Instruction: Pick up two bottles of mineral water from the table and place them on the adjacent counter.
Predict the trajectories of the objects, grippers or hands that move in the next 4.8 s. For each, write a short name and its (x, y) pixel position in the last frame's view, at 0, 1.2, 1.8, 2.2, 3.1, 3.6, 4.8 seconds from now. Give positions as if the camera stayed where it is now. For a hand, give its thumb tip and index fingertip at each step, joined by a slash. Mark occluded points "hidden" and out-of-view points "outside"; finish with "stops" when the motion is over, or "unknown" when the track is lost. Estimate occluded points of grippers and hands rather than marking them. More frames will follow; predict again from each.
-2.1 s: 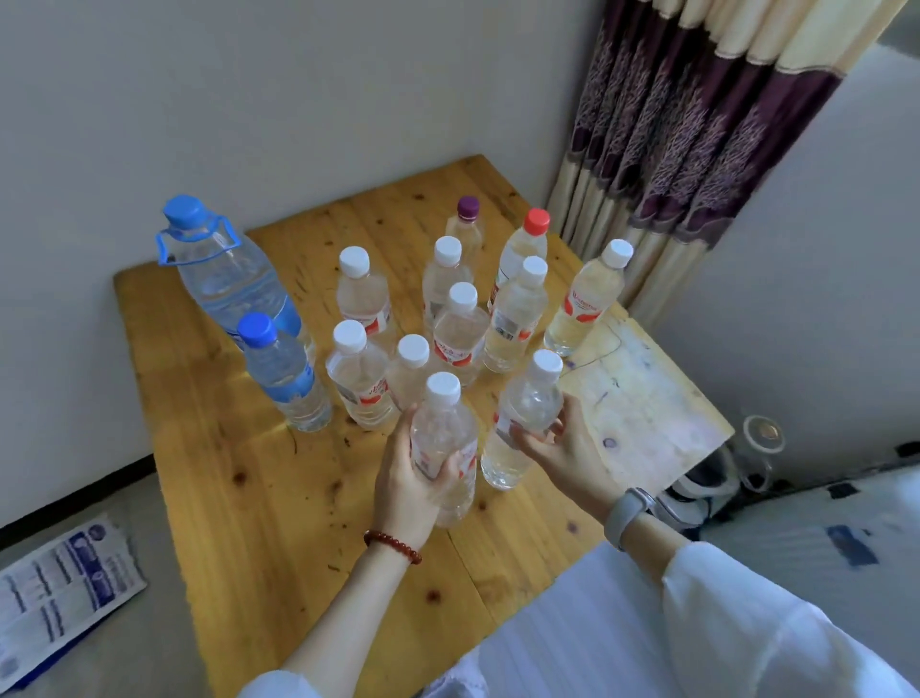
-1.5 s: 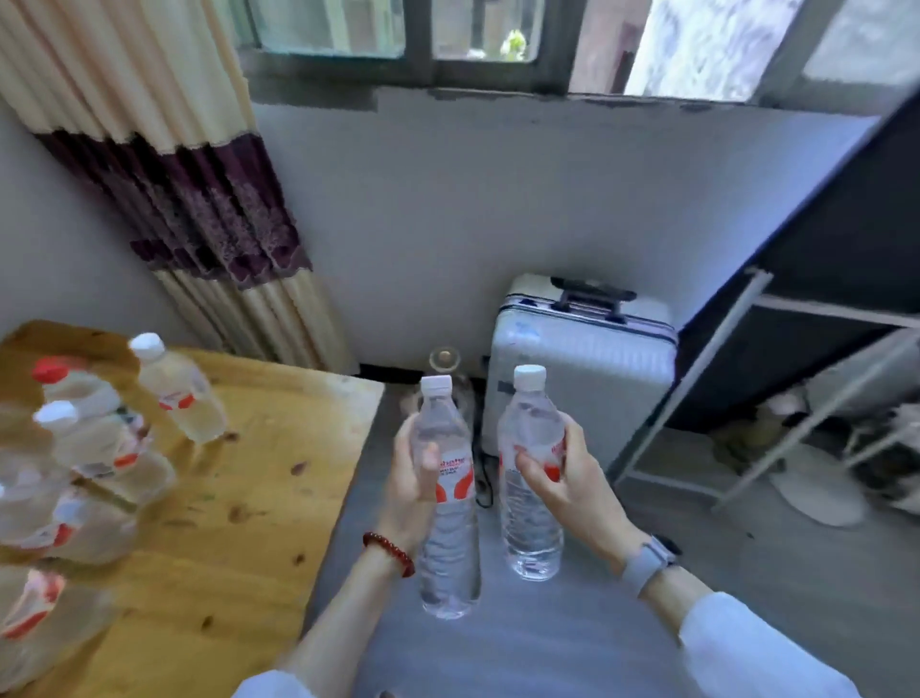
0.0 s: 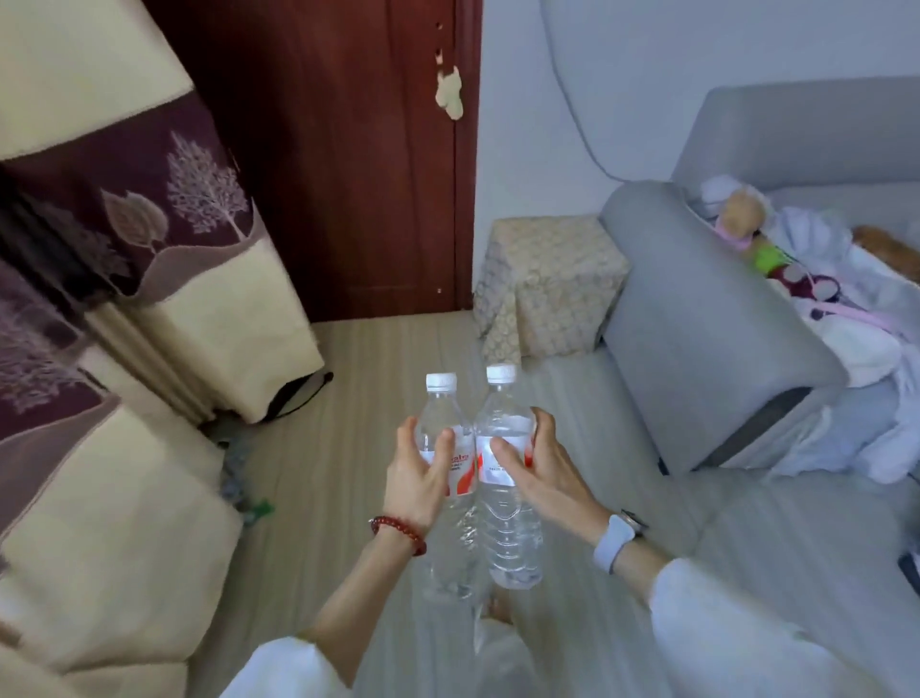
clear water bottle with white cap and red label: (447, 482) (512, 190) (514, 199) (507, 197) stops
clear water bottle with white cap and red label: (507, 478) (541, 182) (536, 190) (531, 191) (524, 194) stops
left hand: (450, 420)/(420, 406) (523, 178)/(507, 169) (520, 193)/(512, 180) (509, 192)/(504, 177) (481, 182)/(470, 181) (331, 277)/(311, 283) unknown
right hand: (492, 429)/(519, 398) (531, 179)/(546, 173) (528, 185)/(542, 183) (524, 184)/(536, 184) (510, 183)/(508, 189) (350, 249)/(344, 260) unknown

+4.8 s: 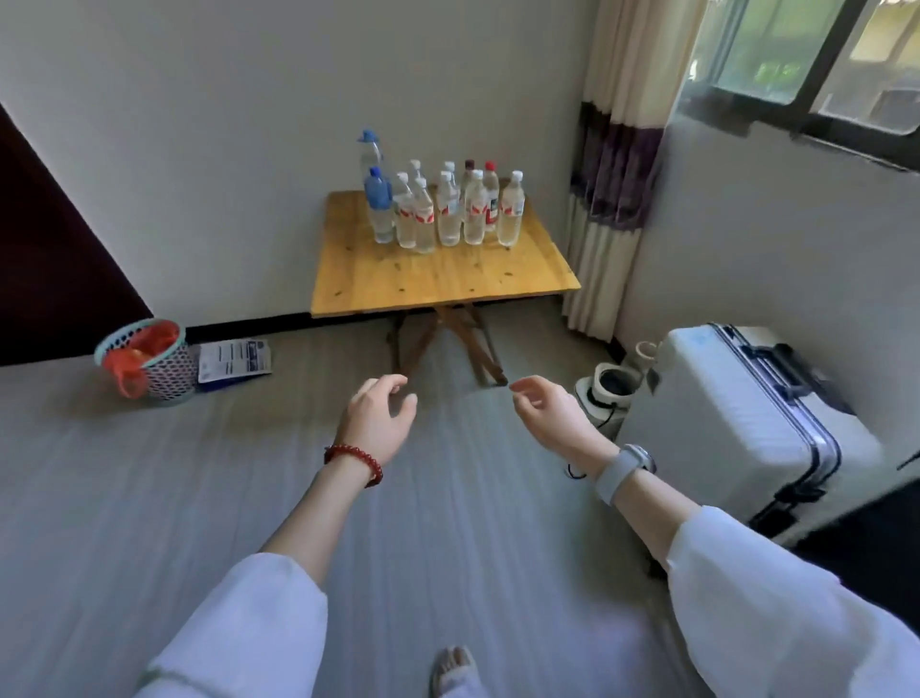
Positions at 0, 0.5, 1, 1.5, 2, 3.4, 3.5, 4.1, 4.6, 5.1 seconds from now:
clear water bottle with white cap and red label: (404, 212) (404, 212) (404, 212) (407, 205) (429, 198) hidden hidden hidden hidden hidden
clear water bottle with white cap and red label: (423, 217) (423, 217) (423, 217) (427, 216) (455, 218) hidden hidden hidden hidden hidden
left hand: (410, 403)/(406, 390) (398, 227)/(395, 222) (389, 197)/(383, 190) (413, 205)/(398, 185) (435, 191)/(434, 181) unknown
right hand: (519, 401)/(510, 395) (458, 224)/(458, 222) (413, 197)/(433, 186) (414, 200)/(436, 195) (446, 207)/(465, 204) unknown

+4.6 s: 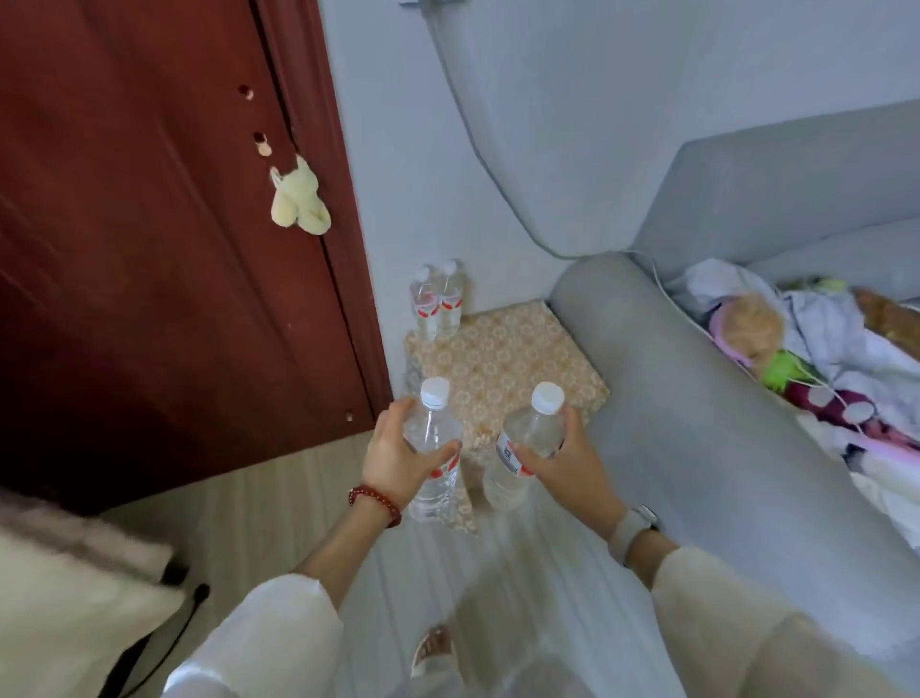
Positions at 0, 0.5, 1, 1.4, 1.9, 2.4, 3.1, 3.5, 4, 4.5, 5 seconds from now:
clear water bottle with white cap and red label: (433, 449) (497, 321) (497, 307) (489, 303) (480, 293) stops
clear water bottle with white cap and red label: (525, 446) (543, 313) (526, 300) (526, 300) (501, 285) stops
left hand: (456, 447)/(420, 404) (515, 316)/(494, 293) (509, 301)/(491, 279) (498, 298)/(488, 275) (481, 281)/(477, 262) (484, 278)/(477, 259) (301, 495)/(275, 490) unknown
right hand: (512, 446)/(542, 407) (530, 310)/(547, 289) (517, 296)/(526, 280) (521, 297)/(523, 279) (498, 277)/(505, 262) (496, 277)/(509, 264) (345, 427)/(337, 437) outside unknown

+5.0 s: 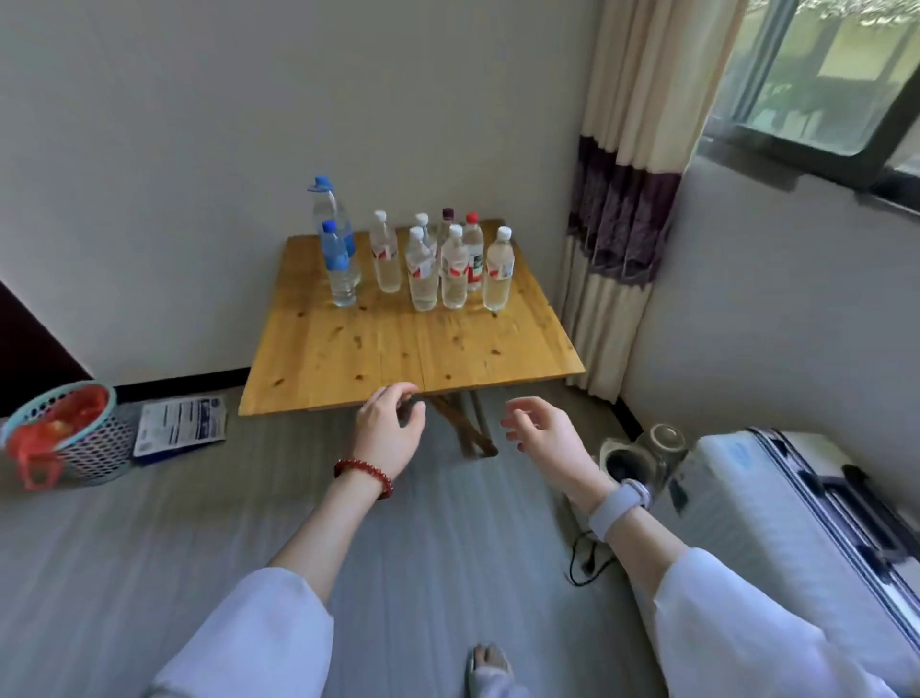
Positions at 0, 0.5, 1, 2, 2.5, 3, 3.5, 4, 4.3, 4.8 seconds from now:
clear water bottle with white cap and red label: (421, 271) (421, 271) (419, 263) (591, 404) outside hidden hidden hidden hidden hidden
clear water bottle with white cap and red label: (454, 268) (454, 268) (451, 260) (624, 452) outside hidden hidden hidden hidden hidden
left hand: (418, 404)/(416, 393) (403, 253)/(396, 244) (427, 258)/(413, 239) (620, 378)/(636, 368) outside unknown
right hand: (514, 408)/(501, 407) (454, 248)/(460, 242) (436, 249)/(462, 240) (635, 401)/(682, 419) unknown

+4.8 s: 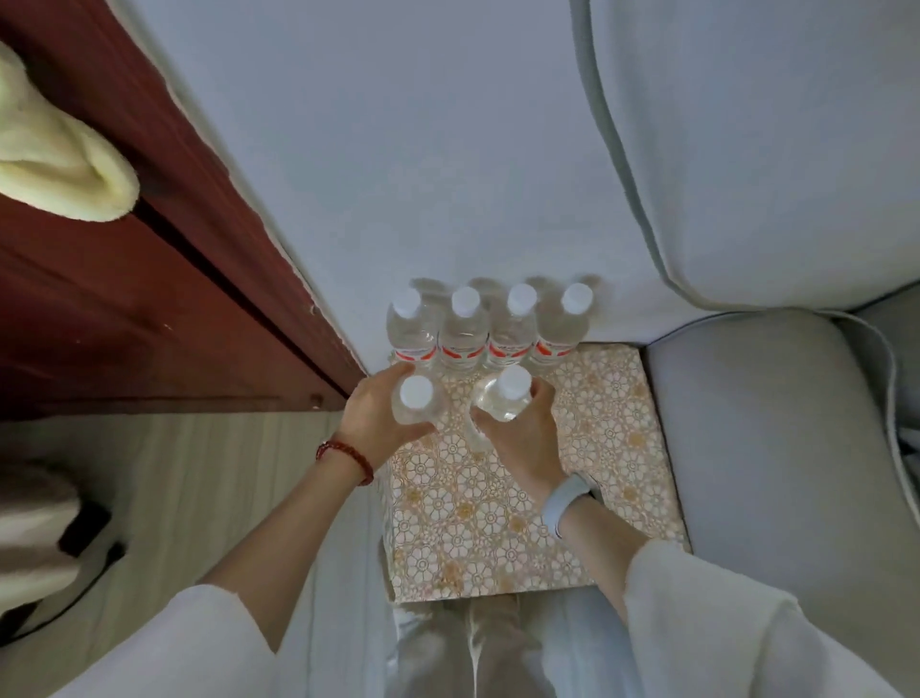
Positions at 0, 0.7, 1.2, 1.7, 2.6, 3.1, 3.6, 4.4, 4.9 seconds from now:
clear water bottle with white cap and red label: (418, 403) (420, 384) (418, 378) (408, 376) stops
clear water bottle with white cap and red label: (502, 402) (474, 379) (473, 376) (458, 376) stops
left hand: (434, 426)/(410, 365) (422, 405)/(414, 345) (419, 400)/(411, 342) (388, 409)/(366, 369) unknown
right hand: (470, 407)/(517, 378) (452, 366)/(482, 344) (445, 365)/(480, 354) (461, 427)/(476, 402) unknown

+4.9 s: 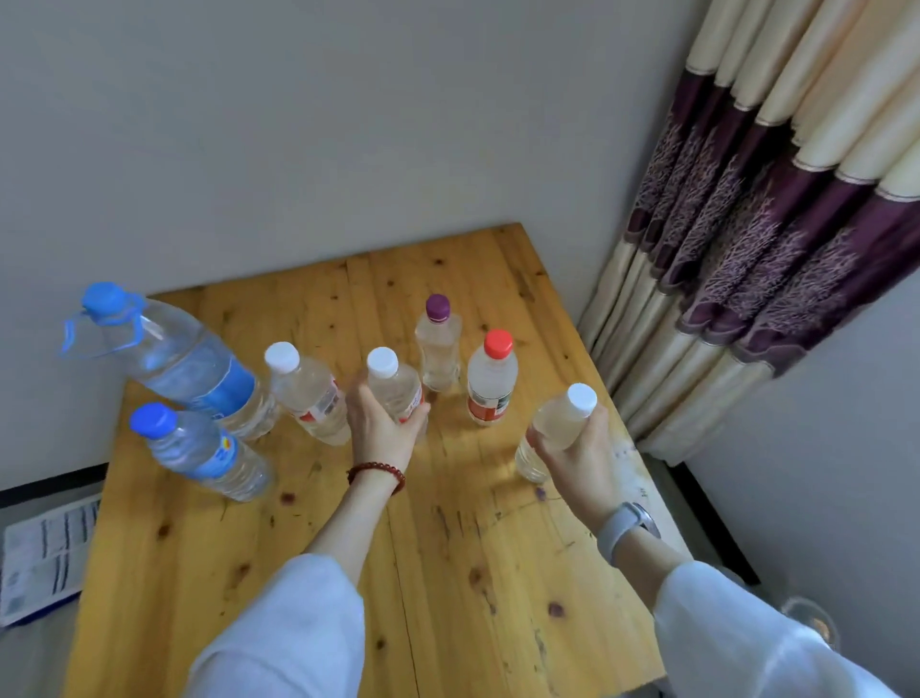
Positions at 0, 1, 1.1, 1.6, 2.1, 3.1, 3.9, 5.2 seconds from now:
clear water bottle with white cap and red label: (394, 391) outside hidden hidden hidden hidden hidden hidden
clear water bottle with white cap and red label: (553, 433) outside hidden hidden hidden hidden hidden hidden

